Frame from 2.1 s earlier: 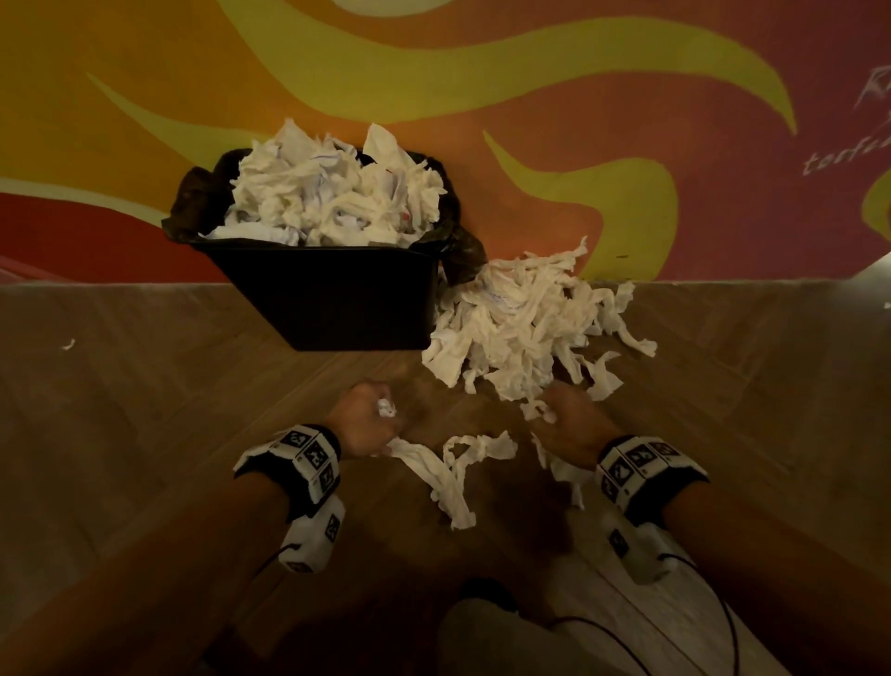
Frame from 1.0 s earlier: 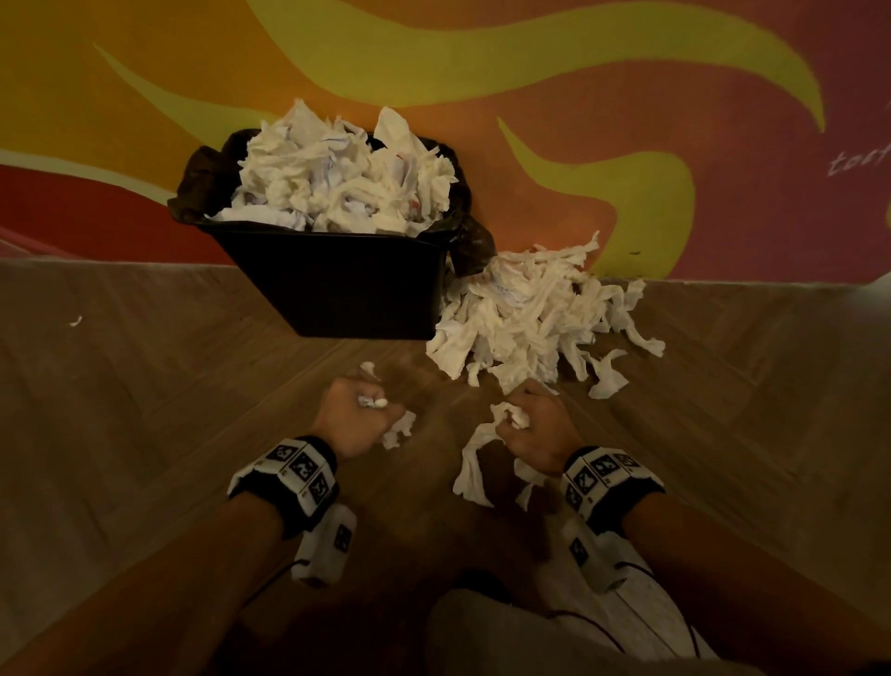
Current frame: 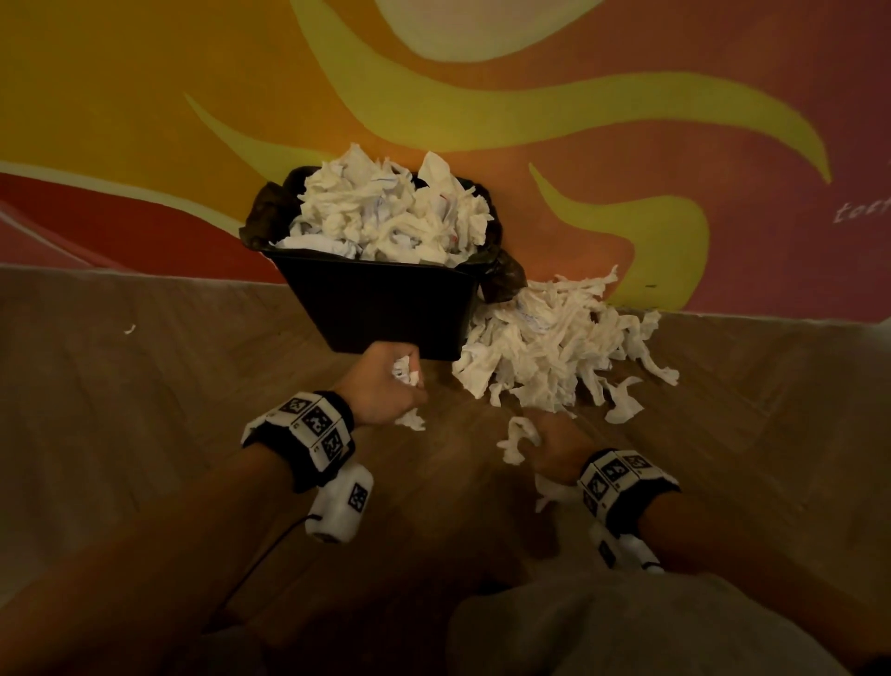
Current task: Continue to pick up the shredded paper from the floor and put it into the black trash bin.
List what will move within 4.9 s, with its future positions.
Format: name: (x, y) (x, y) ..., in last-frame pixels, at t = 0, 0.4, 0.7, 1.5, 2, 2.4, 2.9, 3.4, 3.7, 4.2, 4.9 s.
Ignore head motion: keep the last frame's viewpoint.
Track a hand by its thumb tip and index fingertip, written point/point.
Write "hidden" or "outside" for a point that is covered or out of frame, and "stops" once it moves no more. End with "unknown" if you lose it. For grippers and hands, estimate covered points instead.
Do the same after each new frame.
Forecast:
handful of white shredded paper: (405, 382) (431, 309) (374, 158) (328, 206) (325, 203) hidden hidden hidden hidden hidden hidden
handful of white shredded paper: (523, 439) (529, 314) (483, 175) (432, 173) (433, 205) hidden hidden hidden hidden hidden hidden
left hand: (424, 396)/(421, 386) (458, 323)/(461, 341) (417, 150)/(419, 166) (316, 230)/(335, 188) (317, 217)/(330, 212) (337, 229)/(348, 235) (356, 230)/(347, 242) (377, 239)/(363, 255) (356, 214)/(372, 180) (377, 243)/(373, 235) (525, 296)/(536, 294)
right hand: (518, 438)/(514, 418) (525, 311)/(512, 324) (467, 153)/(492, 197) (424, 173)/(421, 154) (457, 215)/(420, 204) (430, 232)/(407, 219) (421, 228)/(430, 243) (410, 246)/(428, 269) (409, 231)/(417, 226) (396, 257)/(399, 248) (587, 287)/(578, 292)

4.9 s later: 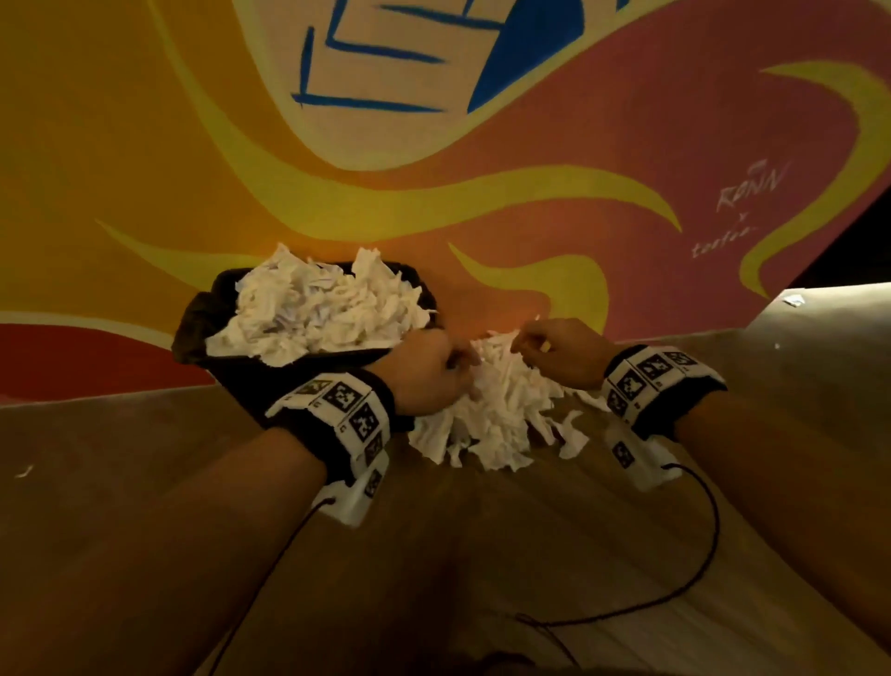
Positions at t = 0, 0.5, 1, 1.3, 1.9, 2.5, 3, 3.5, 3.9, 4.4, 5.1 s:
handful of white shredded paper: hidden hidden hidden (430, 485) (413, 508) (435, 523) (400, 474) (426, 478) (409, 448) (413, 374) (344, 233)
handful of white shredded paper: hidden hidden hidden (567, 468) (558, 453) (550, 437) (488, 464) (498, 464) (524, 424) (552, 360) (484, 245)
left hand: (470, 366)/(479, 361) (455, 459)/(449, 416) (439, 497)/(442, 511) (429, 495)/(442, 481) (407, 509)/(426, 484) (447, 486)/(443, 506) (408, 471)/(406, 467) (433, 476)/(425, 472) (411, 453)/(412, 440) (418, 372)/(410, 378) (357, 250)/(363, 220)
right hand: (521, 345)/(513, 351) (500, 463)/(489, 422) (521, 497)/(524, 497) (556, 489)/(553, 463) (543, 456)/(558, 476) (538, 446)/(535, 431) (465, 470)/(494, 445) (480, 477)/(495, 478) (521, 427)/(509, 413) (540, 363)/(531, 365) (477, 271)/(459, 237)

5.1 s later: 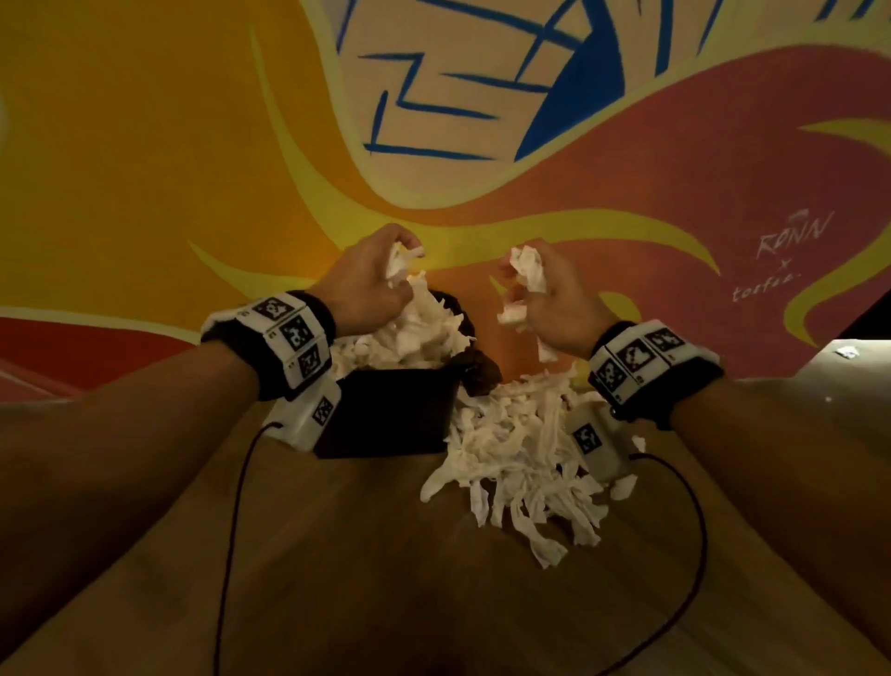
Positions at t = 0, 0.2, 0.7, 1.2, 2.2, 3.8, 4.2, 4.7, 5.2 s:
handful of white shredded paper: (401, 262) (351, 241) (303, 237) (331, 315) hidden hidden hidden hidden hidden
handful of white shredded paper: (525, 279) (479, 257) (441, 280) (391, 306) hidden hidden hidden hidden hidden
left hand: (411, 278)/(418, 252) (339, 271)/(357, 245) (318, 241)/(315, 230) (320, 335)/(336, 322) (335, 349)/(328, 350) (348, 354)/(339, 356) (344, 316)/(348, 308) (488, 457)/(492, 453) (486, 492)/(482, 472)
right hand: (518, 302)/(502, 270) (488, 265)/(458, 268) (440, 246)/(434, 275) (378, 323)/(383, 300) (371, 356)/(393, 368) (391, 360)/(392, 353) (400, 331)/(389, 303) (534, 433)/(524, 431) (537, 470)/(498, 435)

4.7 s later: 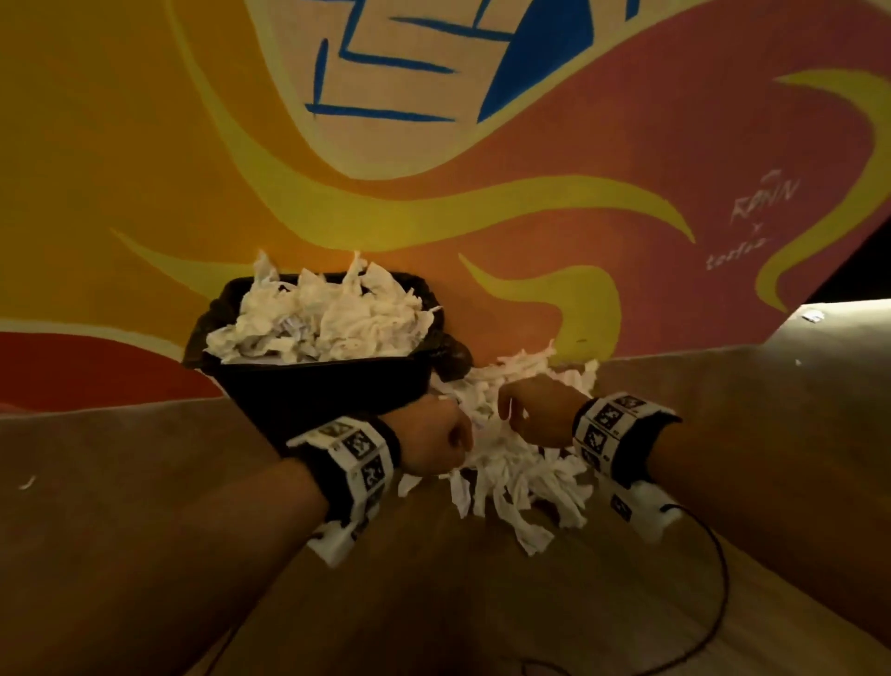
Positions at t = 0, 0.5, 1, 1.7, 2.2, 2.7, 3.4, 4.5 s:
handful of white shredded paper: hidden hidden (427, 471) (436, 495) (404, 525) (439, 557) (472, 477) (416, 424)
handful of white shredded paper: hidden hidden (490, 430) (487, 468) (476, 489) (501, 447) (521, 504) (462, 435)
left hand: (466, 447)/(470, 442) (467, 482)/(462, 461) (438, 458)/(439, 486) (449, 506)/(436, 475) (412, 521)/(408, 522) (457, 574)/(436, 573) (493, 487)/(472, 471) (437, 405)/(440, 418)
right hand: (513, 417)/(503, 416) (519, 455)/(477, 421) (487, 438)/(499, 442) (486, 484)/(480, 471) (492, 504)/(460, 477) (487, 456)/(503, 457) (525, 534)/(530, 508) (454, 438)/(466, 451)

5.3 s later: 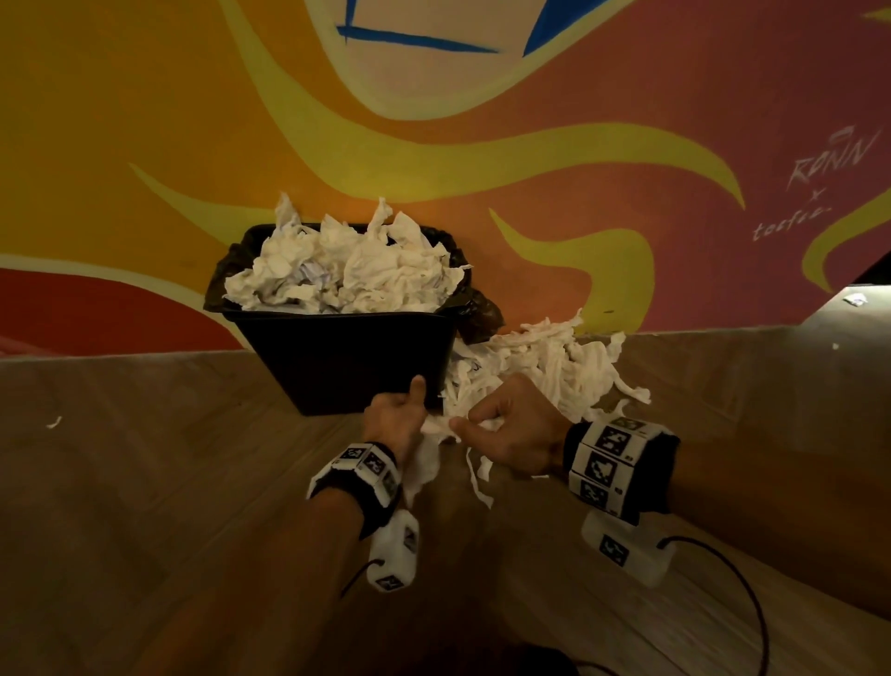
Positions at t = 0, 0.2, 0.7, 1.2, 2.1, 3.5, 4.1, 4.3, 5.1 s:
handful of white shredded paper: (419, 446) (382, 467) (418, 376) (364, 219) (335, 268) hidden hidden hidden hidden
handful of white shredded paper: (480, 422) (486, 390) (503, 316) (443, 228) (399, 269) hidden hidden hidden hidden
left hand: (414, 370)/(424, 413) (414, 403)/(393, 438) (435, 397)/(448, 391) (378, 266)/(374, 243) (315, 281)/(339, 255) (324, 254)/(319, 264) (352, 286)/(352, 290) (356, 289)/(350, 294) (469, 417)/(472, 400)
right hand: (451, 413)/(481, 457) (481, 385)/(505, 407) (485, 312)/(487, 304) (435, 185)/(418, 195) (411, 272)/(389, 274) (384, 293)/(380, 288) (384, 301)/(382, 292) (385, 315)/(384, 298) (536, 414)/(523, 396)

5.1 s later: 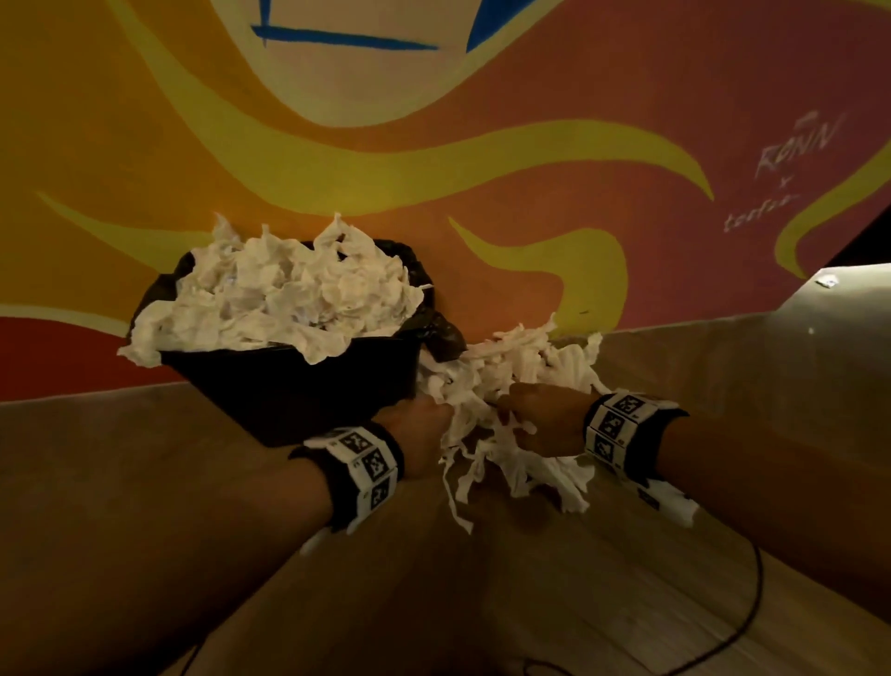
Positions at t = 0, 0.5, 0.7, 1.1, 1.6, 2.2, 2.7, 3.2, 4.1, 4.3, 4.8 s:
handful of white shredded paper: hidden (448, 426) (448, 440) (400, 449) (369, 476) (384, 526) (366, 545) (454, 494) (466, 479) (459, 472) (429, 423)
handful of white shredded paper: hidden (513, 437) (509, 427) (476, 395) (453, 416) (454, 464) (452, 445) (521, 424) (530, 457) (526, 441) (509, 366)
left hand: (441, 441)/(444, 421) (457, 454)/(454, 429) (450, 447)/(452, 441) (413, 406)/(413, 424) (358, 447)/(374, 433) (382, 532)/(387, 495) (368, 503)/(360, 518) (468, 522)/(455, 475) (465, 486)/(462, 467) (463, 475)/(472, 480) (449, 418)/(462, 425)
right hand: (512, 432)/(498, 412) (537, 452)/(516, 443) (513, 423)/(506, 425) (468, 387)/(487, 404) (469, 413)/(449, 406) (471, 471)/(446, 450) (464, 455)/(451, 457) (510, 418)/(530, 435) (547, 470)/(530, 455) (523, 447)/(536, 453) (506, 375)/(508, 379)

